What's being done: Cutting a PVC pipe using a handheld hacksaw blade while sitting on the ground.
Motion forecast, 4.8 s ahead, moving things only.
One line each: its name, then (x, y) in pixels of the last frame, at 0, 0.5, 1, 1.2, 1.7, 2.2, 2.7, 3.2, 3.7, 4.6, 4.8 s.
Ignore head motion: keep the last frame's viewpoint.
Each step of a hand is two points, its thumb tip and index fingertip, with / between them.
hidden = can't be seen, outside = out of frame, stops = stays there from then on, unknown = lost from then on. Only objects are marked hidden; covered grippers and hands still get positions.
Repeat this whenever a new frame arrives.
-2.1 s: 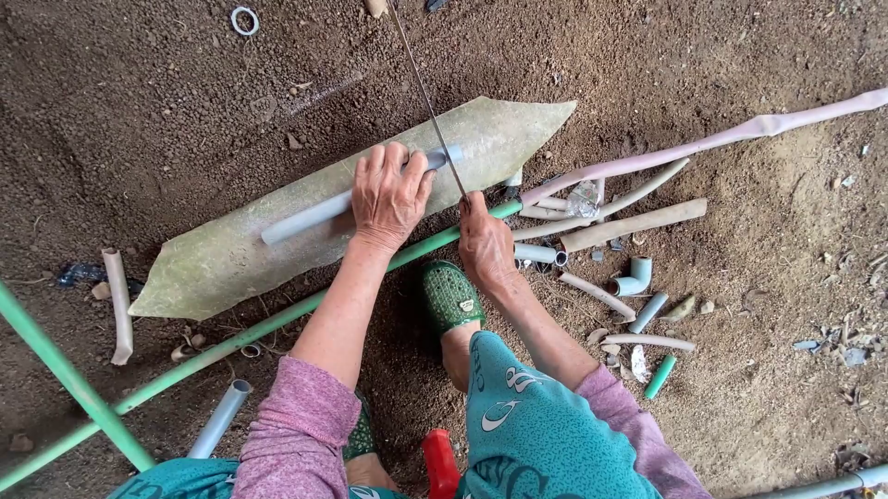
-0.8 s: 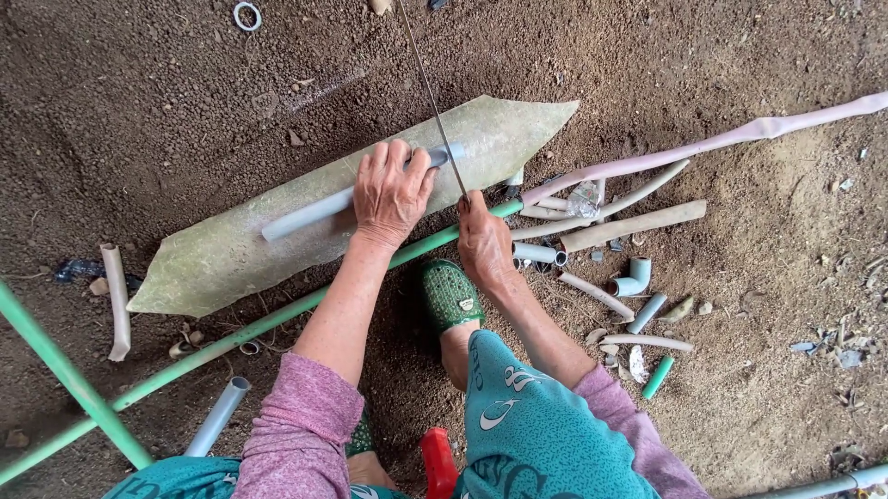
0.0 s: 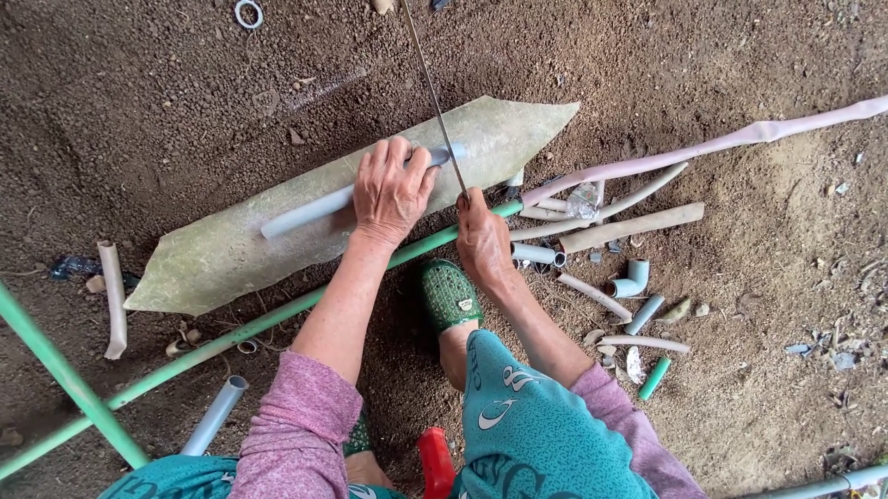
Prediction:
hacksaw blade: (434, 97) (434, 96) (433, 101) (432, 95) (432, 103) (438, 116) (443, 132) (448, 150) (448, 160) (446, 138) (446, 140)
right hand: (461, 201)/(458, 207) (462, 199)/(458, 208) (465, 202)/(460, 213) (459, 203)/(456, 207) (469, 204)/(463, 214) (475, 227)/(463, 227) (478, 233)/(465, 237) (469, 245)/(466, 249) (476, 249)/(469, 255) (470, 231)/(466, 235) (471, 235)/(467, 236)

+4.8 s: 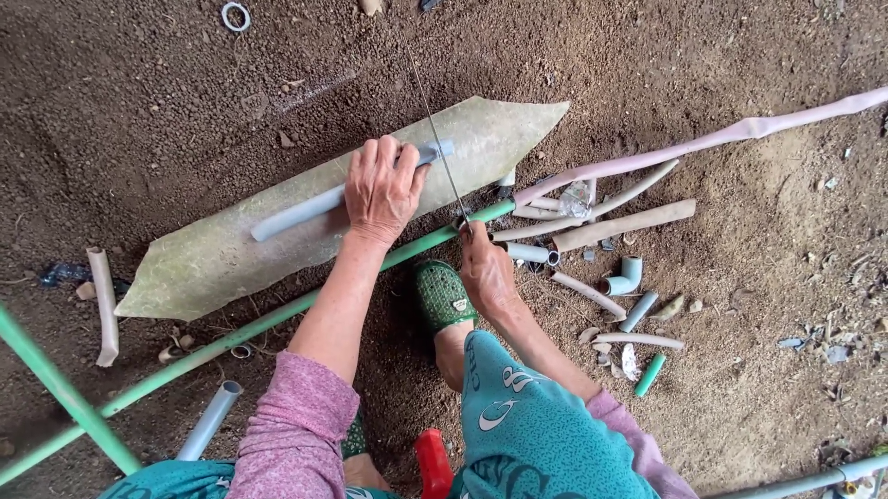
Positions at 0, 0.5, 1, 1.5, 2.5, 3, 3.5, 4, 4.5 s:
hacksaw blade: (438, 140) (423, 104) (425, 119) (426, 117) (424, 118) (421, 115) (423, 117) (428, 108) (417, 111)
right hand: (465, 235)/(461, 236) (454, 205)/(451, 208) (468, 221)/(461, 222) (469, 218)/(462, 224) (468, 219)/(460, 221) (470, 217)/(459, 220) (469, 217)/(459, 220) (467, 212)/(460, 214) (461, 217)/(455, 217)

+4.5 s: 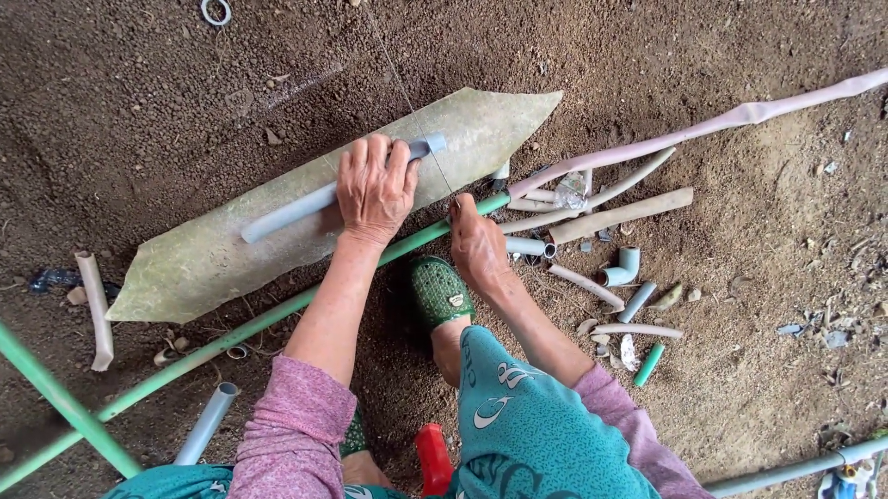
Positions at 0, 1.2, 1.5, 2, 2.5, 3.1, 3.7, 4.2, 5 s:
hacksaw blade: (411, 107) (409, 90) (426, 141) (423, 137) (425, 141) (408, 116) (402, 99) (400, 97) (423, 148)
right hand: (458, 214)/(452, 214) (446, 192)/(441, 196) (470, 241)/(460, 245) (467, 236)/(457, 241) (472, 243)/(460, 247) (458, 215)/(449, 221) (455, 194)/(441, 202) (457, 193)/(439, 197) (470, 245)/(459, 249)

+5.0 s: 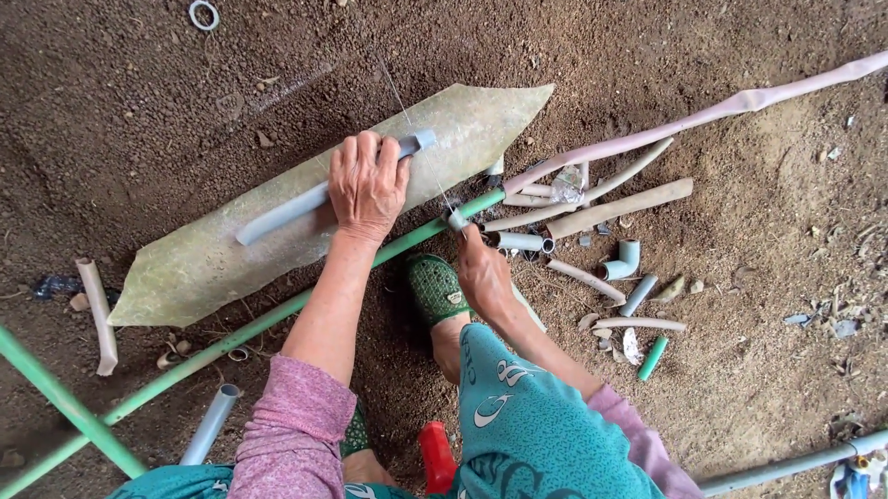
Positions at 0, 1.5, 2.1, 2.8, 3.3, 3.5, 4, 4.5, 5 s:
grey PVC pipe: (329, 191) (331, 191) (331, 194) (338, 198) (405, 228) (418, 246) (402, 215) (352, 206) (355, 202)
hacksaw blade: (419, 143) (427, 153) (398, 111) (482, 132) (504, 113) (504, 114) (482, 121) (421, 112) (407, 112)
left hand: (409, 154)/(390, 150) (412, 154)/(391, 152) (408, 157)/(389, 148) (407, 160)/(394, 152) (418, 171)/(433, 161) (445, 206)/(459, 192) (432, 196)/(436, 189) (414, 169)/(403, 158) (420, 165)/(403, 159)
right hand: (470, 239)/(459, 243) (477, 244)/(469, 251) (461, 211)/(450, 217) (492, 240)/(489, 238) (512, 232)/(501, 234) (511, 231)/(501, 232) (504, 231)/(495, 234) (472, 216)/(469, 215) (455, 214)/(460, 213)

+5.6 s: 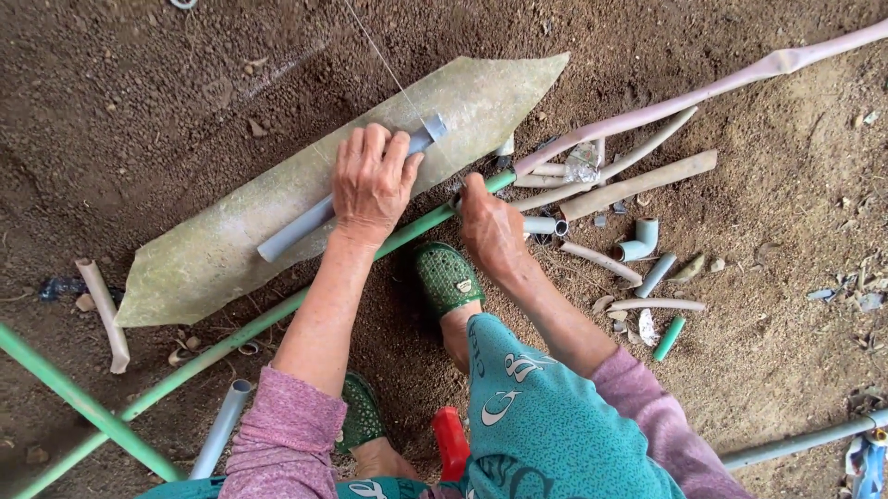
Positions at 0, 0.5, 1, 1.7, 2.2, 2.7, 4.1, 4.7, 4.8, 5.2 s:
grey PVC pipe: (352, 191) (353, 188) (352, 184) (351, 184) (351, 181) (350, 179) (345, 174) stops
hacksaw blade: (402, 90) (405, 86) (407, 87) (429, 127) (422, 112) (426, 117) (413, 96) (423, 118) (435, 139) (430, 122)
left hand: (425, 150)/(403, 143) (424, 144)/(402, 143) (422, 142)/(400, 142) (418, 138)/(394, 143) (418, 139)/(397, 143) (416, 133)/(396, 139) stops
right hand: (462, 197)/(464, 195) (459, 189)/(459, 197) (461, 191)/(460, 197) (488, 229)/(486, 231) (483, 218)/(477, 219) (489, 222)/(483, 227) (474, 201)/(467, 200) (487, 225)/(480, 226) (497, 247)/(488, 248) (493, 233)/(486, 231)

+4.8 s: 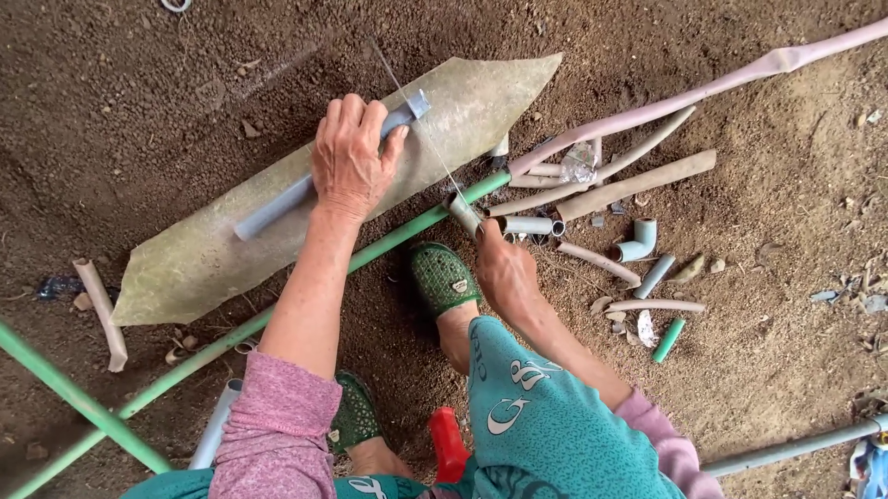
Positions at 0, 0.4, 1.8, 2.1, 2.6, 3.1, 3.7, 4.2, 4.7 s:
hacksaw blade: (423, 130) (418, 114) (433, 98) (419, 68) (414, 74) (402, 77) (387, 69) stops
left hand: (401, 122)/(379, 128) (404, 123)/(381, 127) (422, 126)/(402, 124) (422, 129)/(404, 130) (419, 132)/(399, 131) (418, 137)/(399, 138) (405, 132)/(384, 134) stops
right hand: (488, 238)/(479, 239) (484, 224)/(477, 222) (477, 214)/(472, 219) (458, 181)/(453, 186) (459, 185)/(453, 188) (460, 194)/(455, 194) (458, 182)/(451, 181) stops

